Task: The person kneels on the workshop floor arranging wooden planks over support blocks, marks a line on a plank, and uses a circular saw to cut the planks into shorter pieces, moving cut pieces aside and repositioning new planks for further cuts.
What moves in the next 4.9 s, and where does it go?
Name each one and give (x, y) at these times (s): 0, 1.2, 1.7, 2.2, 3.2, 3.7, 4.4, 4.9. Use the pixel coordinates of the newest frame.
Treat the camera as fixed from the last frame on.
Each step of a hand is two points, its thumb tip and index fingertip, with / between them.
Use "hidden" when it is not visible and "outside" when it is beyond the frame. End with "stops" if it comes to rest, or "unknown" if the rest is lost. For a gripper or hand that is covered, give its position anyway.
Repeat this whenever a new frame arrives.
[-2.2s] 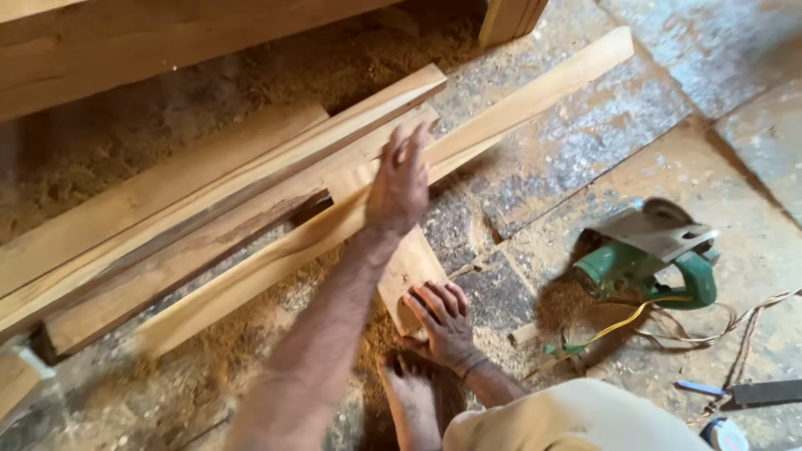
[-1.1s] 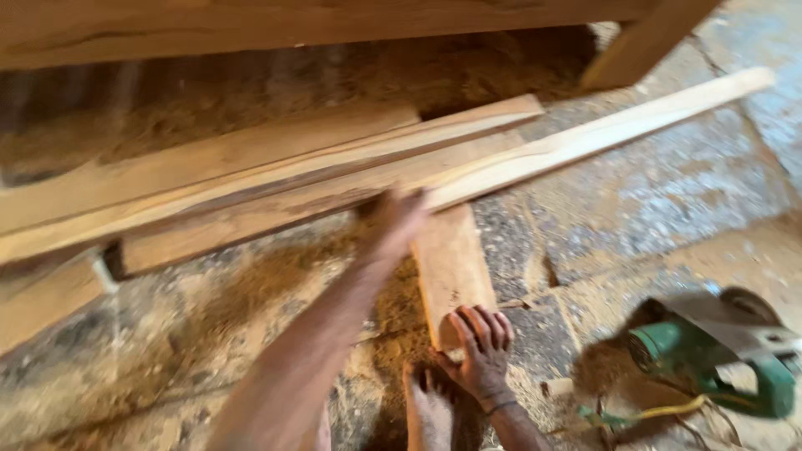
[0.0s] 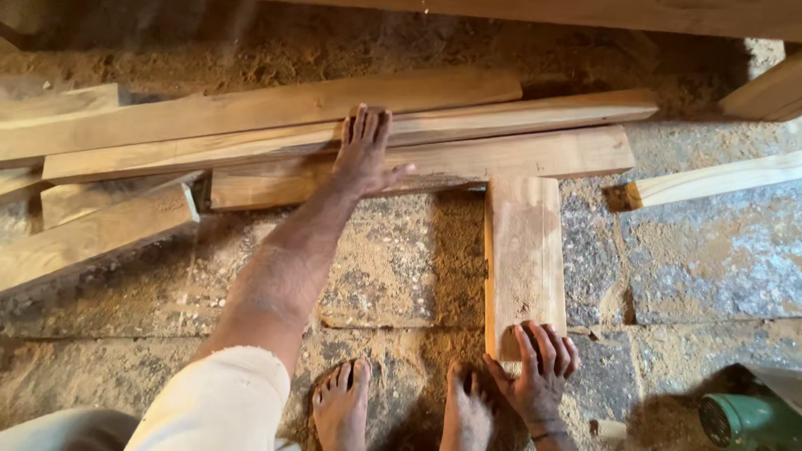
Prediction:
long narrow brown wooden plank: (351, 135) (396, 184) (419, 282) (405, 328) (422, 309) (355, 398) (349, 250) (433, 278)
left hand: (411, 174)/(387, 112) (377, 188)/(367, 156) (375, 289)/(374, 230) (373, 283)/(363, 274) (354, 291)/(346, 250) (318, 159)/(296, 143) (108, 166)/(150, 159) (293, 202)/(294, 208)
right hand: (487, 353)/(520, 328) (490, 363)/(523, 336) (488, 363)/(524, 337) (489, 364)/(546, 347) (490, 366)/(556, 341) (492, 364)/(556, 340) (493, 365)/(568, 350) (496, 366)/(568, 354)

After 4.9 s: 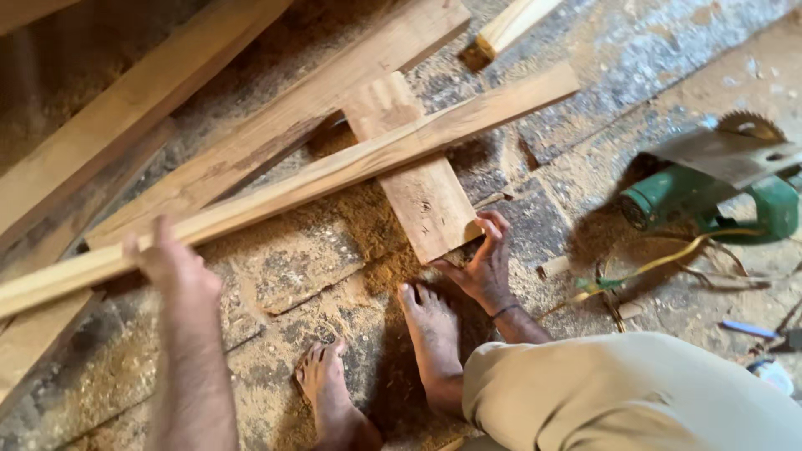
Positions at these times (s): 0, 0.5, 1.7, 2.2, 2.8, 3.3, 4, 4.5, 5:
long narrow brown wooden plank: (238, 213) (297, 182) (292, 191) (296, 216) (306, 200) (301, 208) (295, 208) stops
green circular saw: (712, 182) (712, 182) (712, 182) (712, 182) (705, 161) (584, 125) (542, 122) (537, 105) (525, 88)
left hand: (151, 218)/(168, 223) (351, 175)/(320, 154) (323, 186)/(319, 158) (354, 224)/(331, 178) (371, 197)/(355, 145) (355, 187)/(345, 158) (360, 180)/(356, 166) (362, 182)/(361, 159) (359, 186)/(357, 168)
right hand: (430, 264)/(480, 220) (435, 258)/(475, 212) (796, 279)/outside outside/(756, 203) (797, 142)/(768, 127) (625, 93)/(633, 87) (560, 90)/(572, 87) (548, 77)/(561, 75) (529, 57)/(538, 61)

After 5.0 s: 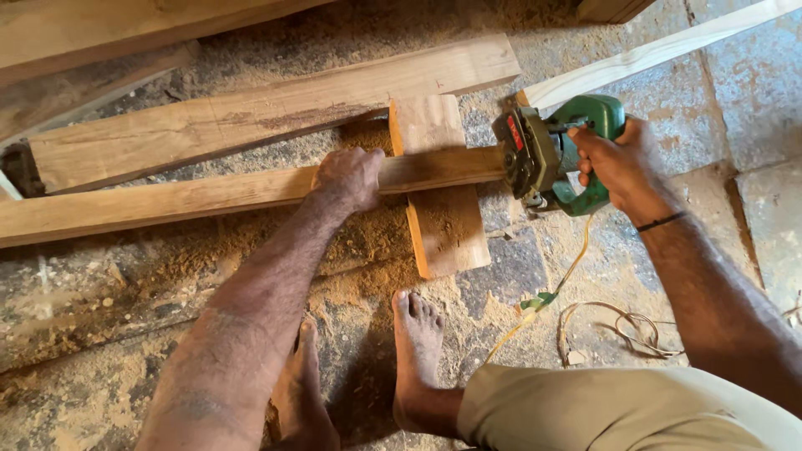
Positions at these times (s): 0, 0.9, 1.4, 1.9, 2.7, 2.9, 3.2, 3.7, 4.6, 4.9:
long narrow brown wooden plank: (294, 187) (272, 192) (299, 178) (551, 118) (581, 78) (574, 77) (562, 82) (619, 48) stops
wide wooden plank with dark streak: (276, 111) (276, 111) (276, 111) (276, 111) (276, 111) (276, 111) (276, 111) (276, 111) (285, 107) (298, 104)
green circular saw: (560, 155) (625, 253) (629, 263) stops
left hand: (367, 186)/(370, 168) (352, 219)/(345, 153) (316, 201)/(277, 159) (372, 190)/(349, 140) (434, 171)/(407, 137) (434, 170)/(412, 135) (431, 172)/(415, 134) (502, 139)/(494, 98) (524, 65)/(496, 69) (495, 86)/(489, 89)
right hand: (571, 132)/(577, 138) (681, 270)/(675, 273) (569, 305)/(559, 301) (450, 304)/(459, 299) (449, 301)/(456, 301) (451, 302)/(458, 303) (450, 304)/(457, 303) (445, 301)/(451, 305) (448, 306)/(454, 304) (446, 308)/(452, 306)

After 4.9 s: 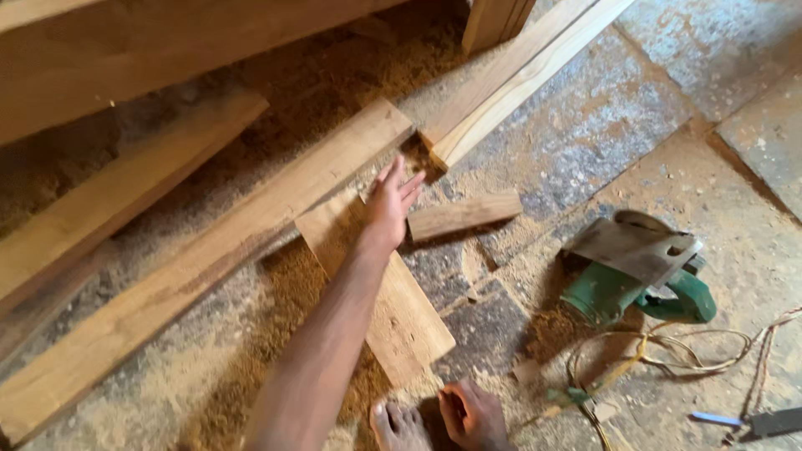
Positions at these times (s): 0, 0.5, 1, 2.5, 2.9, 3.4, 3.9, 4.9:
wide wooden plank with dark streak: (207, 261) (217, 252) (212, 259) (225, 324) (241, 308) (167, 340) (170, 327) (146, 299)
left hand: (392, 160)/(398, 157) (235, 300)/(175, 248) (275, 267)/(226, 200) (254, 342)/(236, 276) (253, 344)/(236, 270) (236, 352)/(177, 280) (221, 330)/(153, 283) (191, 342)/(111, 277)
right hand: (441, 394)/(446, 390) (439, 390)/(447, 387) (445, 389)/(451, 386) (746, 303)/(695, 314) (689, 298)/(672, 305) (663, 303)/(653, 306) (487, 374)/(493, 361) (387, 416)/(393, 396)

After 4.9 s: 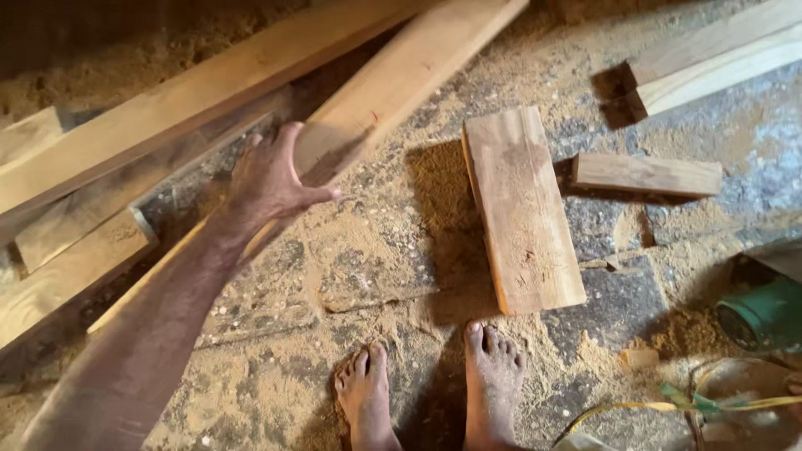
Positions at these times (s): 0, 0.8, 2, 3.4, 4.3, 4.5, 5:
wide wooden plank with dark streak: (313, 150) (371, 168) (312, 164) (316, 139) (343, 216) (349, 217) (355, 220)
green circular saw: (767, 301) (767, 301) (767, 301) (767, 301) outside outside outside
left hand: (340, 203)/(290, 120) (362, 233)/(348, 160) (317, 205)/(272, 156) (369, 154)/(319, 83) (453, 232)/(444, 148) (451, 222)/(455, 151) (452, 202)/(454, 148)
right hand: (471, 341)/(480, 327) (469, 335)/(479, 334) (474, 328)/(488, 328) (650, 326)/(671, 319) outside outside outside

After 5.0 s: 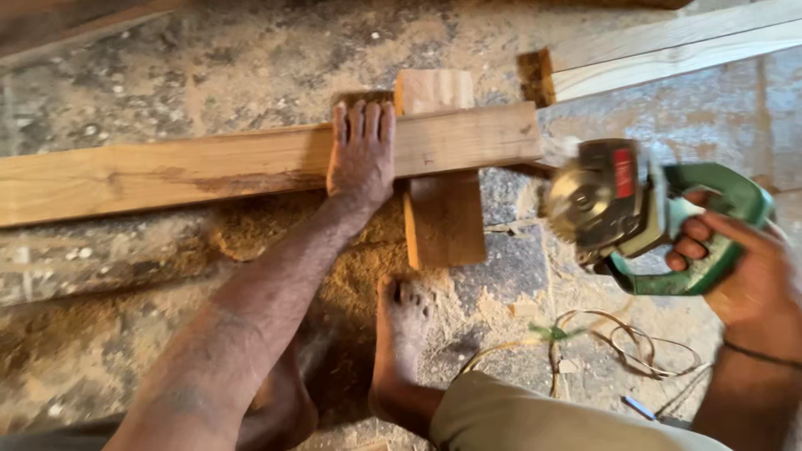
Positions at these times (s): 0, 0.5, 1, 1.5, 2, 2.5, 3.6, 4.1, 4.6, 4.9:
wide wooden plank with dark streak: (269, 163) (265, 165) (249, 162) (244, 161) (245, 161) (235, 162) (251, 158) (218, 166) (227, 169) (241, 167)
green circular saw: (652, 215) (594, 199) (578, 192) (583, 199) (579, 189) (577, 179) (566, 121) (632, 111) (644, 258) (663, 279)
left hand: (376, 158)/(383, 102) (377, 154)/(390, 108) (389, 159)/(397, 104) (399, 158)/(404, 102) (398, 155)/(402, 101) (401, 150)/(403, 98) (399, 168)/(398, 102) (406, 178)/(392, 108) (402, 189)/(411, 127) (266, 213)/(310, 224)
right hand: (715, 215)/(698, 201) (610, 182)/(619, 177) (608, 177)/(619, 180) (619, 185)/(632, 185) (612, 177)/(626, 176) (612, 171)/(627, 174) (594, 111)/(610, 109) (674, 118)/(682, 123) (708, 269)/(697, 275) (700, 310)/(670, 291)

